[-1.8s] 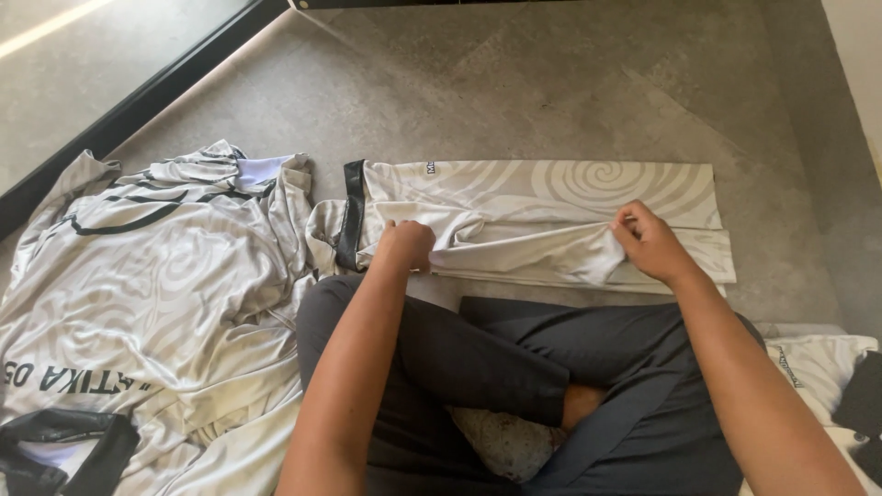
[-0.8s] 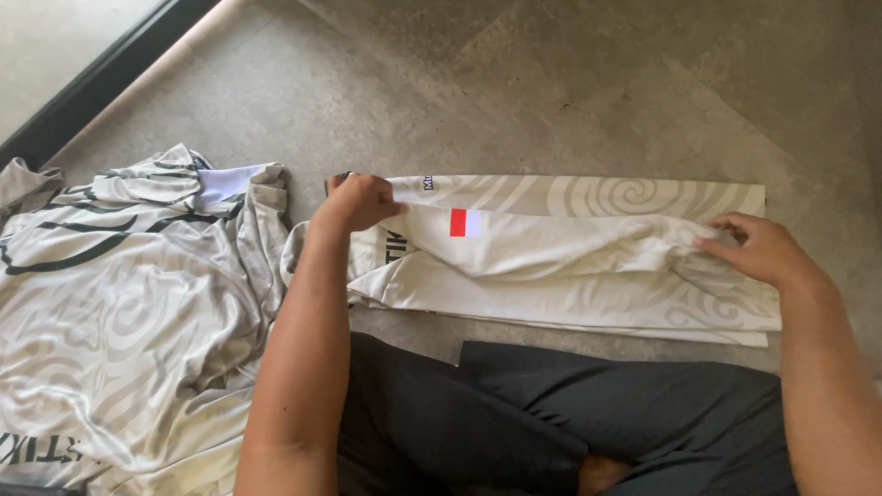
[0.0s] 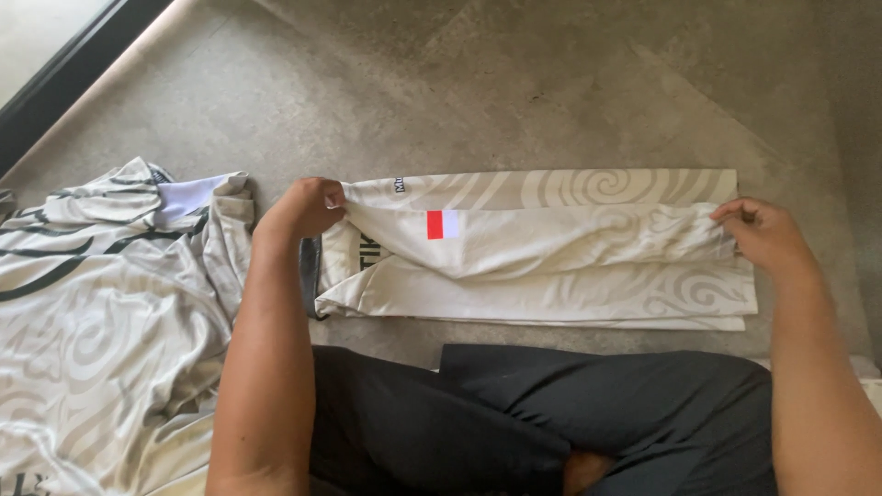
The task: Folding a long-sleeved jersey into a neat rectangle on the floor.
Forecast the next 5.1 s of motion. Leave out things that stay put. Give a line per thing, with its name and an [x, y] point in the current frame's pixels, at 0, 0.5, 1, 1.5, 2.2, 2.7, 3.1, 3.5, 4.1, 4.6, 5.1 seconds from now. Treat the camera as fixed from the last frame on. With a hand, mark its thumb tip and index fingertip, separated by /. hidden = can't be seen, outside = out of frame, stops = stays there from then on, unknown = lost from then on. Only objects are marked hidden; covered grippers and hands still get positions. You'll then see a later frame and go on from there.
left hand: [334, 218]/[340, 207] [350, 200]/[340, 196] [343, 193]/[343, 188] [351, 197]/[349, 192] [340, 191]/[335, 188] [350, 190]/[342, 186] [347, 189]/[345, 184] [337, 199]/[335, 196] [324, 203]/[328, 195] stops
right hand: [731, 229]/[719, 215] [742, 220]/[722, 198] [739, 211]/[730, 183] [731, 204]/[726, 188] [739, 203]/[738, 181] [715, 189]/[724, 164] [644, 197]/[641, 170] [611, 217]/[621, 177] [640, 208]/[658, 178] [647, 207]/[669, 178] [644, 203]/[666, 175]

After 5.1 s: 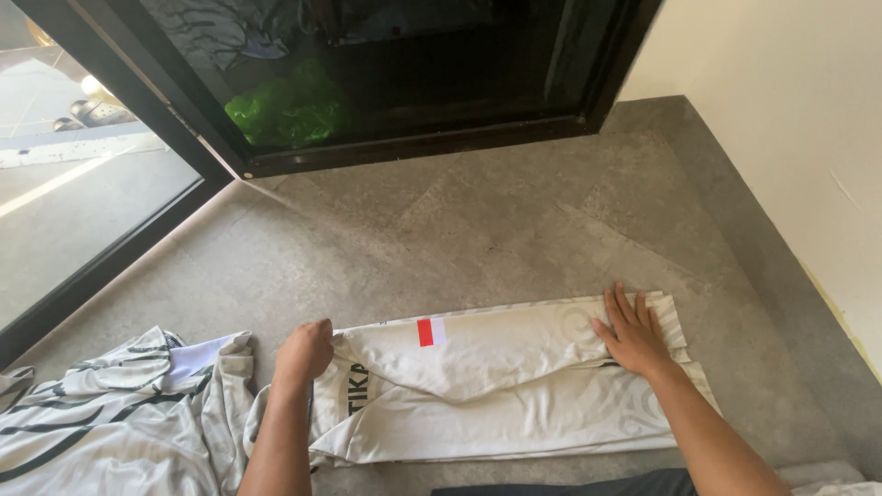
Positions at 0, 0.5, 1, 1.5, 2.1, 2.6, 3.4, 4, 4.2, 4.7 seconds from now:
white patterned long-sleeved jersey with red flag patch: [510, 382] [511, 381] [510, 370] [499, 364] stops
left hand: [321, 344]/[326, 333] [341, 342]/[334, 338] [320, 343]/[321, 327] [321, 335]/[322, 329] [317, 328]/[323, 327] [328, 332]/[329, 325] [338, 330]/[335, 330] [339, 323]/[333, 324] [337, 320]/[332, 321] [336, 321]/[334, 314]
right hand: [594, 318]/[609, 293] [594, 320]/[609, 294] [505, 335]/[500, 305] [358, 330]/[355, 318] [358, 328]/[365, 325] [392, 320]/[393, 314] [651, 299]/[654, 293] [664, 295]/[664, 290] [665, 293]/[666, 288] [646, 290]/[649, 272]

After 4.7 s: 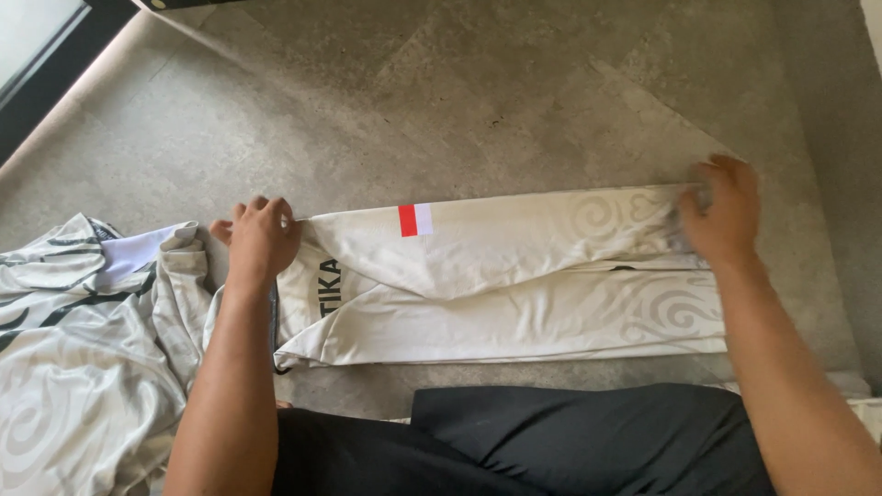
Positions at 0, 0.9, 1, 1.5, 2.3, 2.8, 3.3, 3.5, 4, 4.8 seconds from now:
left hand: [294, 226]/[291, 216] [436, 270]/[422, 217] [434, 271]/[420, 218] [424, 270]/[409, 218] [420, 277]/[410, 220] [373, 254]/[375, 212] [293, 241]/[278, 235] [284, 240]/[272, 233] [275, 234]/[273, 230] [318, 234]/[306, 210]
right hand: [685, 195]/[693, 173] [634, 203]/[655, 173] [586, 218]/[601, 180] [601, 236]/[598, 199] [405, 266]/[406, 224] [398, 266]/[403, 223] unknown

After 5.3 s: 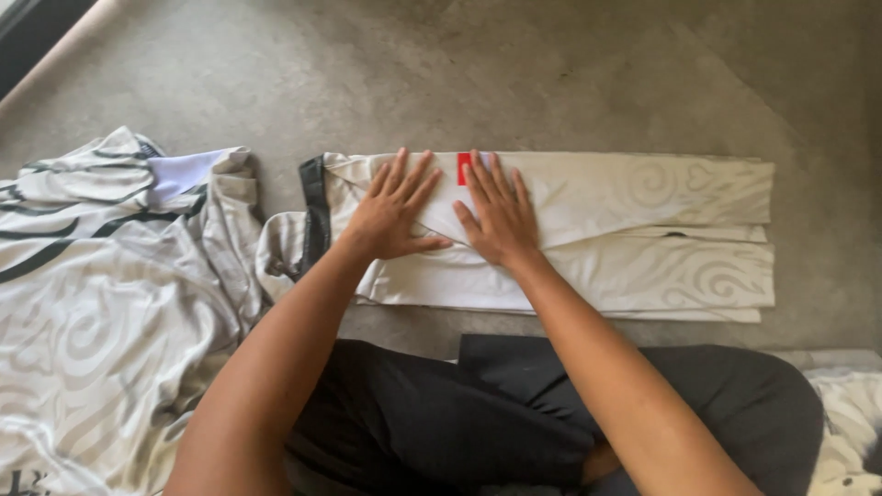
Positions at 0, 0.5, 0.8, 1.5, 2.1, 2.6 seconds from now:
left hand: [446, 250]/[437, 173] [441, 251]/[435, 175] [446, 246]/[439, 171] [429, 206]/[409, 159] [426, 208]/[405, 157] [415, 203]/[373, 148]
right hand: [456, 208]/[466, 168] [634, 215]/[633, 174] [714, 197]/[715, 157] [614, 216]/[610, 180] [679, 191]/[695, 156] [673, 195]/[686, 155]

